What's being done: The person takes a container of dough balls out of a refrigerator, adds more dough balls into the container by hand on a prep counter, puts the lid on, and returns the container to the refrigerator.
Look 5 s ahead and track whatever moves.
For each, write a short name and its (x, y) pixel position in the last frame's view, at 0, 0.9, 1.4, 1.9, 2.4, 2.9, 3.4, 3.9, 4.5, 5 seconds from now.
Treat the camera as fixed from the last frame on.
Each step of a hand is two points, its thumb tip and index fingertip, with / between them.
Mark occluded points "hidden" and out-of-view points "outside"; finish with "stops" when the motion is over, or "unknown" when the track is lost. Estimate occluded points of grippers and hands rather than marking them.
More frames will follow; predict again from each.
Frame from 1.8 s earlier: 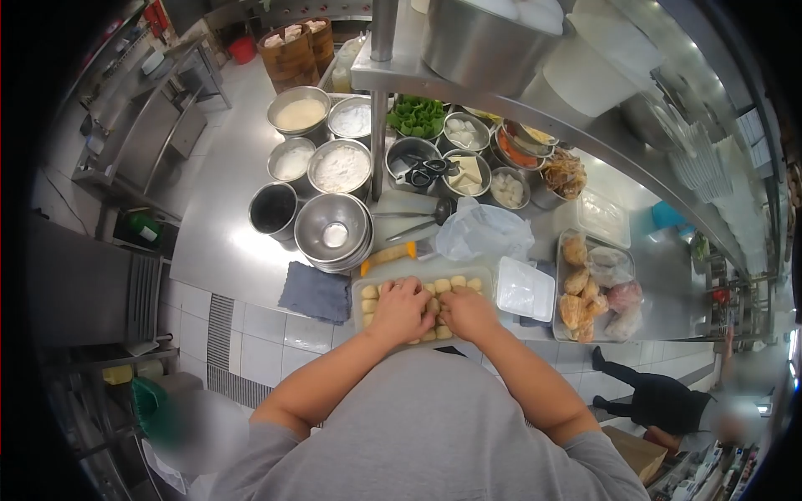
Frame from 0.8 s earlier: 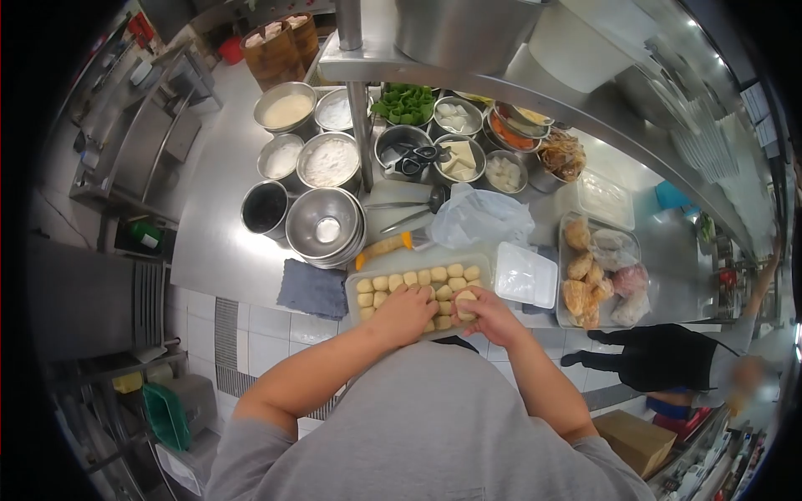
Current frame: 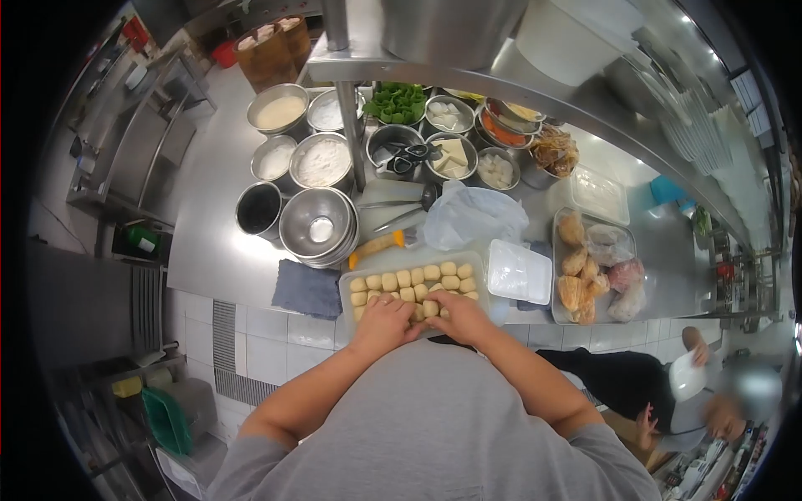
dough ball: hidden hidden hidden hidden (476, 311) (464, 298) (377, 332) (366, 335) stops
left hand: (415, 323)/(414, 307) (416, 316)/(412, 305) (386, 312)/(390, 298) (395, 333)/(407, 325) (329, 285)/(334, 271) (359, 330)/(367, 323) (351, 338)/(364, 327) (359, 334)/(350, 320) stops
right hand: (430, 318)/(428, 295) (433, 315)/(432, 297) (430, 315)/(431, 308) (441, 335)/(438, 318) (464, 315)/(465, 299) (465, 293)/(465, 287) (389, 336)/(377, 317) (378, 337)/(372, 327) (380, 338)/(370, 327) (380, 335)/(377, 331)

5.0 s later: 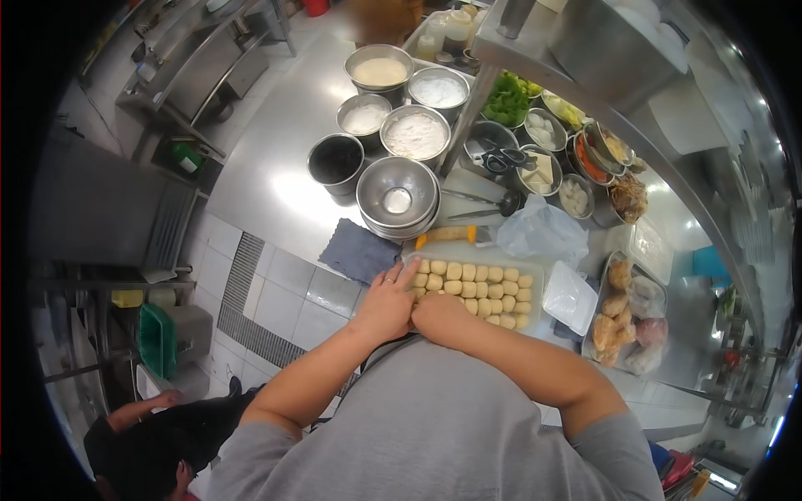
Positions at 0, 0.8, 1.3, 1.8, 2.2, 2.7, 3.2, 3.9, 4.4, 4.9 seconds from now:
clear plastic container of dough balls: (474, 293) (469, 297) (467, 302) (475, 304) (475, 301) (484, 300) (488, 302) (470, 321) (392, 352) (295, 376)
clear plastic lid: hidden hidden hidden (335, 317) (421, 314) (481, 295) (485, 297) (470, 318) (391, 350) (296, 374)
white disposable tray: (570, 298) (573, 296) (586, 285) (586, 285) (586, 285) (586, 285) (586, 285) (586, 285) (557, 285) (464, 328)
translucent plastic bag: (543, 232) (543, 232) (543, 232) (543, 232) (543, 232) (543, 232) (543, 232) (543, 232) (525, 224) (416, 263)
left hand: (409, 314)/(408, 300) (407, 295)/(401, 287) (412, 310)/(404, 303) (272, 329)/(264, 313) (359, 330)/(349, 313) (418, 313)/(410, 293) (417, 311)/(402, 291) (414, 335)/(409, 324) (347, 388)/(353, 374) (287, 420)/(289, 408)
right hand: (428, 322)/(424, 317) (565, 329)/(583, 308) (530, 319)/(529, 324) (538, 318)/(536, 321) (546, 291)/(538, 288) (538, 290)/(538, 283) (545, 295)/(545, 278) (532, 307)/(533, 297) (552, 263)/(565, 227) (474, 302)/(475, 287)

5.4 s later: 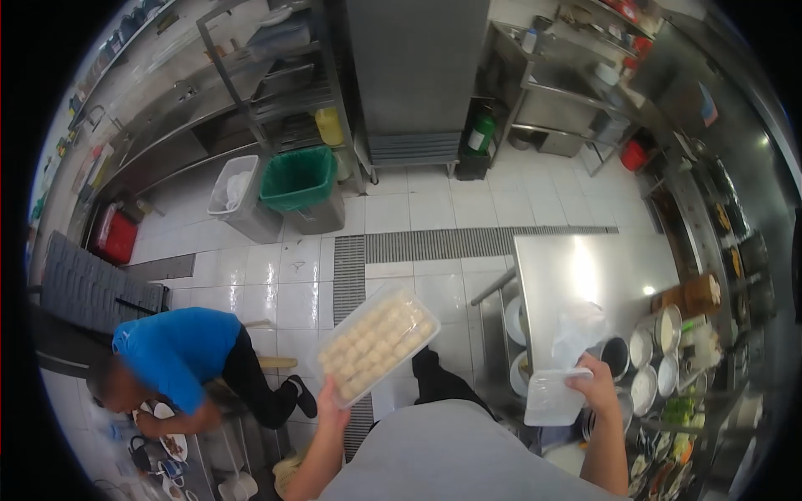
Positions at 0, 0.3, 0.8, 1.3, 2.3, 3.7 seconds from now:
clear plastic container of dough balls: (377, 343) (325, 331) (275, 311) (259, 210) (544, 179) outside
clear plastic lid: (377, 342) (325, 330) (275, 311) (259, 209) (544, 179) outside
white disposable tray: (554, 397) (492, 258) (292, 164) (278, 152) hidden hidden
translucent plastic bag: (575, 336) (494, 205) (295, 146) (268, 149) hidden hidden
steel refrigerator door: (416, 65) (416, 65) (416, 65) (416, 65) outside outside
left hand: (329, 370)/(339, 360) (291, 366)/(300, 356) (262, 347)/(270, 341) (228, 230)/(234, 235) outside outside
right hand: (570, 380)/(573, 372) (499, 233)/(497, 222) (302, 159)/(298, 153) (281, 154)/(291, 166) (562, 203)/(561, 204) outside

